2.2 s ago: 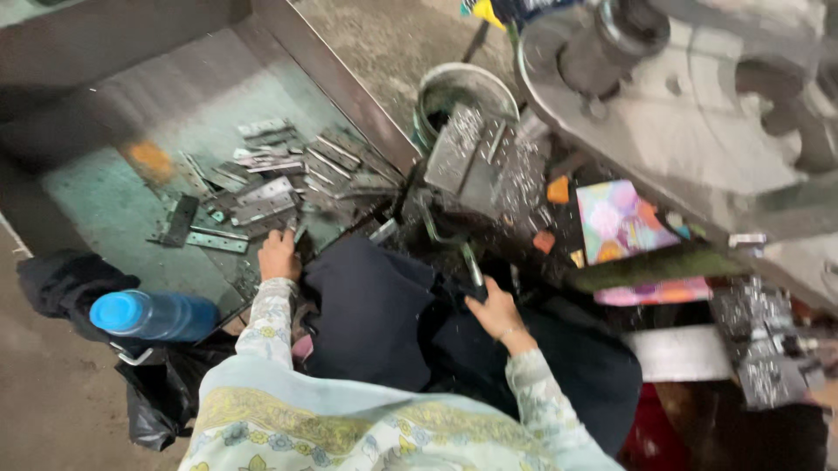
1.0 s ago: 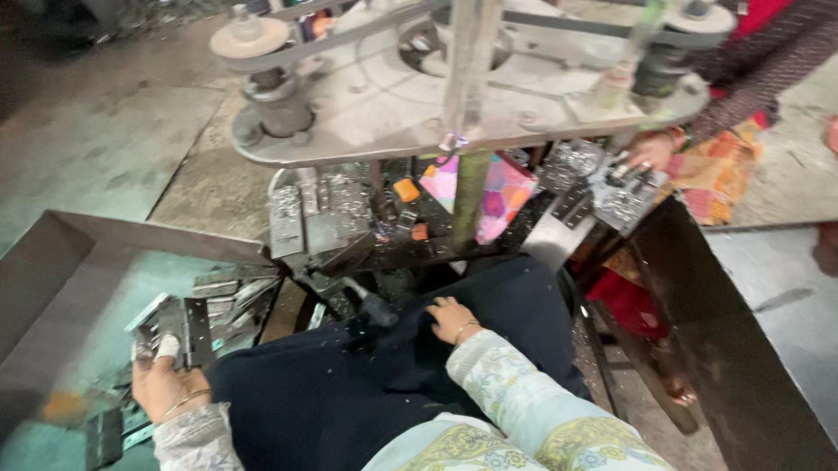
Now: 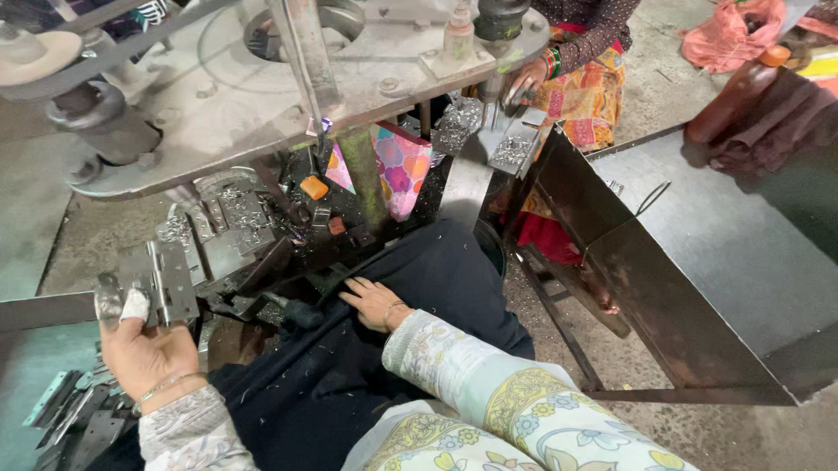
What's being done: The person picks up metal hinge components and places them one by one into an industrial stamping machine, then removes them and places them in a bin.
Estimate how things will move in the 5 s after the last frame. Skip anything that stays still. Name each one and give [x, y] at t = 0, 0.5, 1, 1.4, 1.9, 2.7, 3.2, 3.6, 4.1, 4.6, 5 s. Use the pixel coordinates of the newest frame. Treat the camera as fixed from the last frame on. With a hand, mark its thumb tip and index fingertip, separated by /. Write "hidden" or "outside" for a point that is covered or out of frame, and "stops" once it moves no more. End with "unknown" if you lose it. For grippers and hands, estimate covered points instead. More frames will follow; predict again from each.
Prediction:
steel butt hinge: [155, 281] [210, 249] [200, 253] [174, 294] [160, 333] [177, 308] [242, 294] [264, 233] [265, 226] [264, 219] [265, 218]
bent metal lever with black grip: [291, 311] [291, 311] [291, 311] [291, 311] [291, 311] [291, 311] [263, 270] [294, 275] [314, 285] [345, 298] [356, 306]
left hand: [136, 298]/[106, 279] [192, 262]/[163, 238] [186, 270]/[160, 249] [163, 312]/[137, 295] [144, 351]/[114, 343] [180, 321]/[159, 317] [235, 308]/[212, 297] [268, 253]/[261, 232] [286, 259]/[273, 259] [275, 246]/[272, 243] [278, 244]/[275, 246]
right hand: [362, 313]/[342, 294] [362, 319]/[344, 290] [363, 305]/[344, 275] [356, 298]/[331, 265] [365, 303]/[351, 279] [356, 257]/[337, 247] [285, 276]/[276, 260] [321, 300]/[307, 275] [332, 308]/[327, 278] [365, 326]/[365, 294] [376, 336]/[377, 303]

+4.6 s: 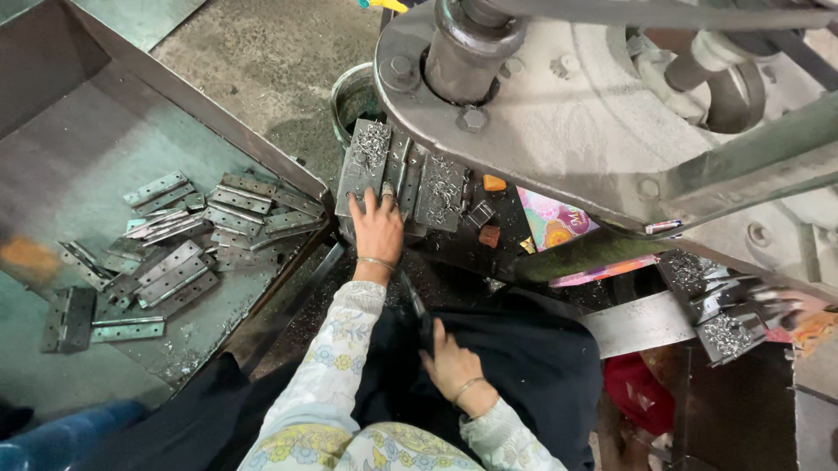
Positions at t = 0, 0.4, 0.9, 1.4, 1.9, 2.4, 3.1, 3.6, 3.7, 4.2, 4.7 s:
steel butt hinge: [402, 181] [404, 181] [408, 174] [401, 172] [391, 185] [403, 182] [403, 195] [402, 221] [403, 237] [419, 215] [407, 203]
left hand: [395, 217]/[391, 209] [399, 218]/[392, 214] [399, 211]/[398, 202] [392, 198]/[391, 193] [386, 206]/[382, 198] [403, 187]/[398, 178] [396, 235]/[391, 228] [391, 254]/[394, 240] [396, 260]/[398, 240] [380, 217]/[368, 195] [397, 236]/[396, 226]
right hand: [422, 351]/[439, 318] [420, 361]/[439, 326] [422, 367]/[439, 331] [420, 355]/[435, 323] [415, 367]/[432, 330] [421, 364]/[436, 327] [427, 350]/[446, 314] [432, 349]/[447, 317] [441, 321]/[453, 297] [451, 236]/[461, 224] [424, 320]/[430, 292]

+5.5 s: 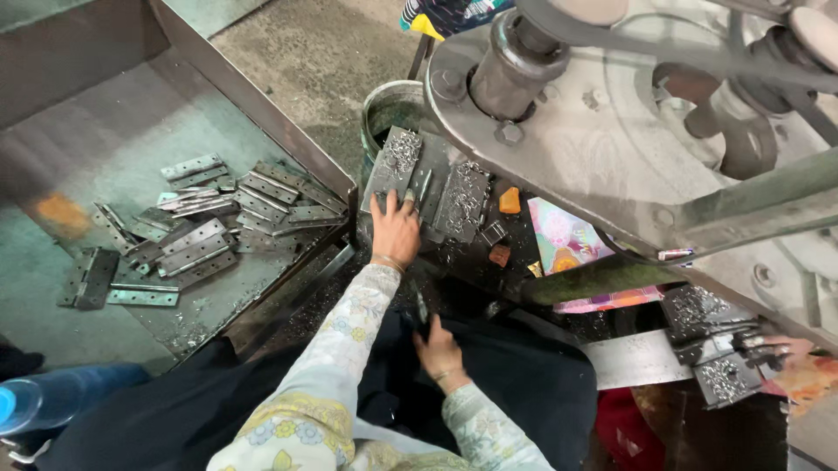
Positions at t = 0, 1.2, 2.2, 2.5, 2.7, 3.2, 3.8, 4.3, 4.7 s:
steel butt hinge: [423, 190] [428, 170] [426, 175] [428, 173] [429, 176] [431, 159] [314, 193] hidden hidden
left hand: [411, 224]/[411, 215] [417, 205]/[414, 197] [419, 217]/[412, 214] [417, 214]/[413, 208] [421, 214]/[416, 206] [418, 199]/[418, 192] [328, 212]/[320, 193] [309, 237]/[300, 219] [297, 218]/[299, 214]

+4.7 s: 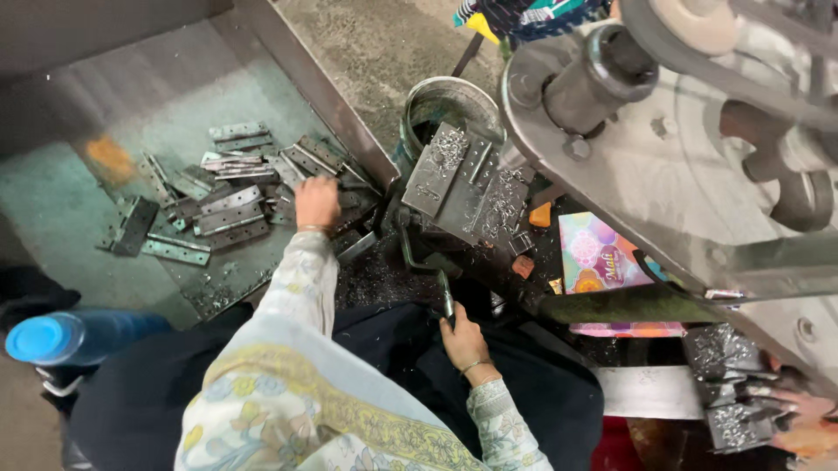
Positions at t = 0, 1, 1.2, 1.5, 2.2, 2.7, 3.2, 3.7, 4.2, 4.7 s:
steel butt hinge: [338, 196] [464, 199] [463, 194] [463, 185] [423, 176] [413, 176] [422, 168] stops
bent metal lever with black grip: [448, 302] [448, 300] [450, 295] [448, 295] [422, 302] [401, 294] [409, 295] [414, 286] stops
left hand: [334, 194]/[337, 190] [456, 239]/[454, 219] [453, 222]/[449, 218] [446, 217]/[443, 216] [409, 215]/[409, 186] [398, 194]/[399, 188] [404, 195]/[406, 185] [400, 194]/[399, 183] [397, 198]/[395, 186] [399, 195]/[405, 179]
right hand: [442, 320]/[455, 301] [442, 319]/[457, 299] [444, 316]/[459, 296] [441, 317]/[458, 295] [412, 322]/[426, 302] [396, 325]/[407, 307] [398, 324]/[412, 304] [406, 311]/[416, 301] [407, 313]/[417, 300] [413, 312]/[423, 298]

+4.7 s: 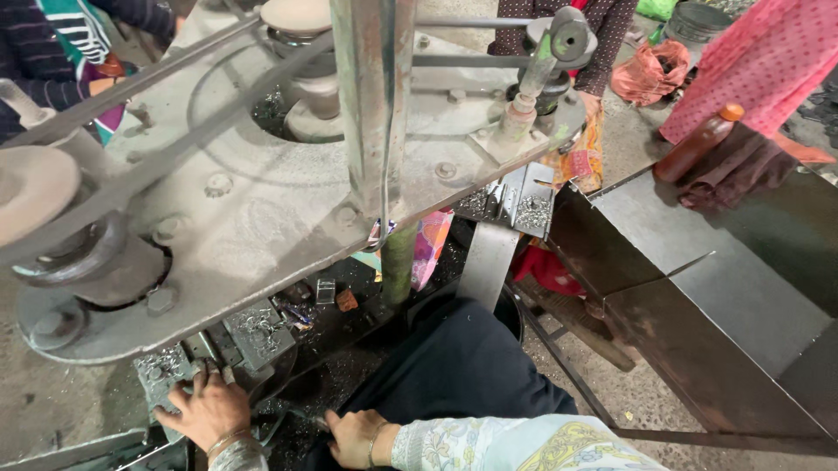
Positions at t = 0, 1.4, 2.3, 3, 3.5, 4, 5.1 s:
steel butt hinge: [211, 351] [214, 346] [224, 341] [221, 336] [236, 326] [241, 328] [215, 341]
bent metal lever with black grip: [316, 421] [324, 417] [326, 415] [316, 414] [316, 411] [342, 416] [334, 421]
left hand: [225, 388]/[214, 372] [224, 382]/[222, 375] [230, 374]/[231, 366] [244, 362]/[237, 357] [251, 351]/[247, 349] [250, 352]/[244, 351] [223, 373]/[216, 361]
right hand: [332, 446]/[332, 420] [339, 444]/[340, 417] [344, 439]/[348, 417] [346, 426]/[346, 404] [346, 419]/[343, 388] [365, 421]/[359, 395] [348, 439]/[344, 413]

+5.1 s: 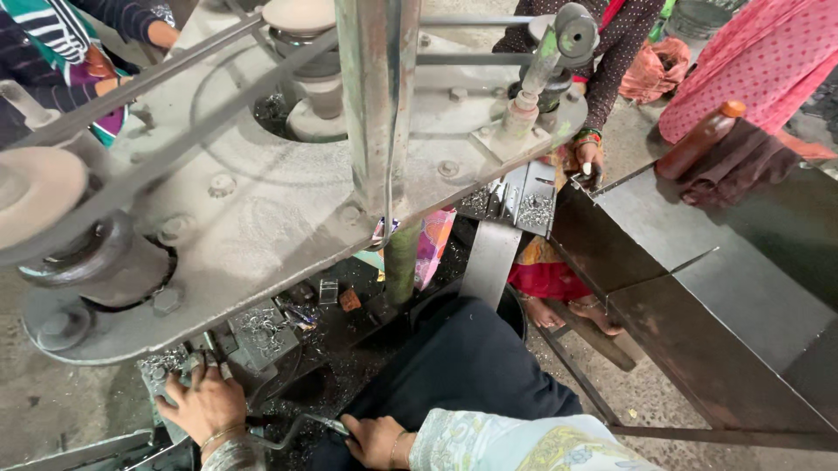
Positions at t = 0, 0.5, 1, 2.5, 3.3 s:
steel butt hinge: [212, 348] [208, 361] [227, 339] [265, 339] [245, 405]
left hand: [220, 380]/[213, 368] [213, 370]/[210, 363] [233, 360]/[228, 346] [248, 374]/[244, 362] [281, 412]/[263, 399]
right hand: [348, 445]/[343, 418] [353, 457]/[347, 428] [359, 439]/[357, 415] [298, 328]/[294, 307] [357, 464]/[339, 460]

